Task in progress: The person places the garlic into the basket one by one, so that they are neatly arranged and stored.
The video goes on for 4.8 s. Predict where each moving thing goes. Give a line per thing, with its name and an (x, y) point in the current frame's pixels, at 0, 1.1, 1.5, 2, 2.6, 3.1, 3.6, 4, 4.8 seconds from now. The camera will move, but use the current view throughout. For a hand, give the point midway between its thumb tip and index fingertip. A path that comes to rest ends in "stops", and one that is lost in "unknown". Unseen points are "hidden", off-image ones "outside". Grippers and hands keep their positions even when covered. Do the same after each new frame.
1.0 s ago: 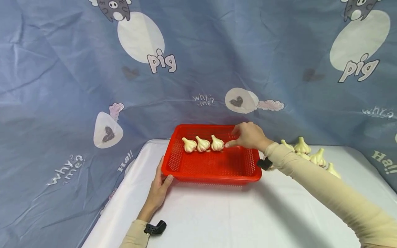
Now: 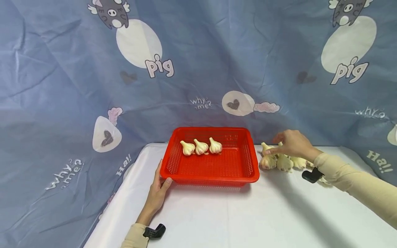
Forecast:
white garlic bulb: (326, 174) (326, 174) (326, 174) (326, 174) (324, 175) (323, 176) (324, 176) (322, 173) (303, 150)
right hand: (266, 149) (318, 168) (328, 175) (327, 179) (324, 177) (322, 177) (323, 177) (320, 173) (300, 151)

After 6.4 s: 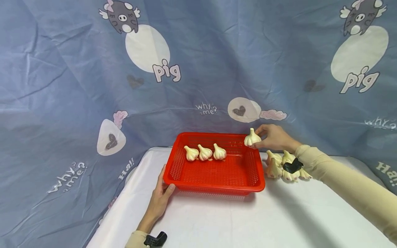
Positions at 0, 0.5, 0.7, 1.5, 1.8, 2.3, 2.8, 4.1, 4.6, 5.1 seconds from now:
white garlic bulb: (252, 139) (242, 139) (239, 141) (236, 147) (235, 148) (235, 150) (235, 154) stops
right hand: (249, 142) (239, 141) (237, 144) (235, 148) (234, 150) (233, 153) (234, 156) (233, 156) (240, 143) (268, 141)

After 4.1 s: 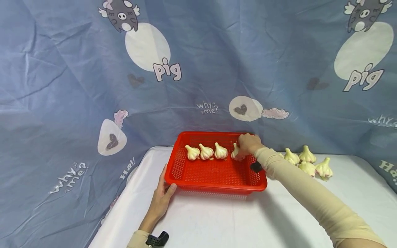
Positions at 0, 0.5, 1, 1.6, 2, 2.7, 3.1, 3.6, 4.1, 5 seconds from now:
white garlic bulb: (275, 171) (275, 171) (275, 171) (275, 171) (275, 171) (275, 169) (274, 169) (273, 169) (274, 169) (275, 152)
right hand: (235, 155) (241, 142) (270, 141) (297, 158) (285, 162) (273, 175) (272, 173) (272, 173) (271, 175) (271, 155)

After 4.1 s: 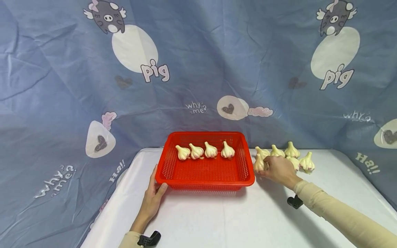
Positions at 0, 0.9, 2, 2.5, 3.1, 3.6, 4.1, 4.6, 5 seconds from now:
white garlic bulb: (260, 165) (260, 147) (242, 130) (220, 135) (198, 146) (188, 154) (184, 162) stops
right hand: (258, 171) (257, 151) (240, 135) (218, 138) (198, 148) (186, 156) (182, 164) stops

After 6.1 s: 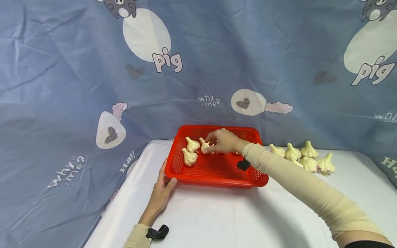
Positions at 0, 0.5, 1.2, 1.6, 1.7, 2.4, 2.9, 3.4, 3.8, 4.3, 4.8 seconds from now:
white garlic bulb: (295, 163) (295, 163) (295, 163) (295, 163) (295, 163) (293, 167) (292, 170) (292, 170) (291, 171) (291, 163) (287, 149)
right hand: (201, 148) (244, 145) (291, 155) (295, 167) (295, 168) (290, 170) (289, 170) (286, 168) (286, 170) (285, 166) (281, 153)

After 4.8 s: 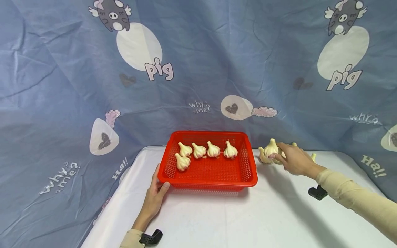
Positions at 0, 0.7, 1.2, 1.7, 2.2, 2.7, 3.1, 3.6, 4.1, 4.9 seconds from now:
white garlic bulb: (272, 149) (253, 139) (237, 140) (218, 149) (208, 157) (201, 161) stops
right hand: (268, 154) (250, 141) (232, 142) (213, 150) (204, 158) (196, 163) (194, 164) (195, 163) (196, 163) (217, 148)

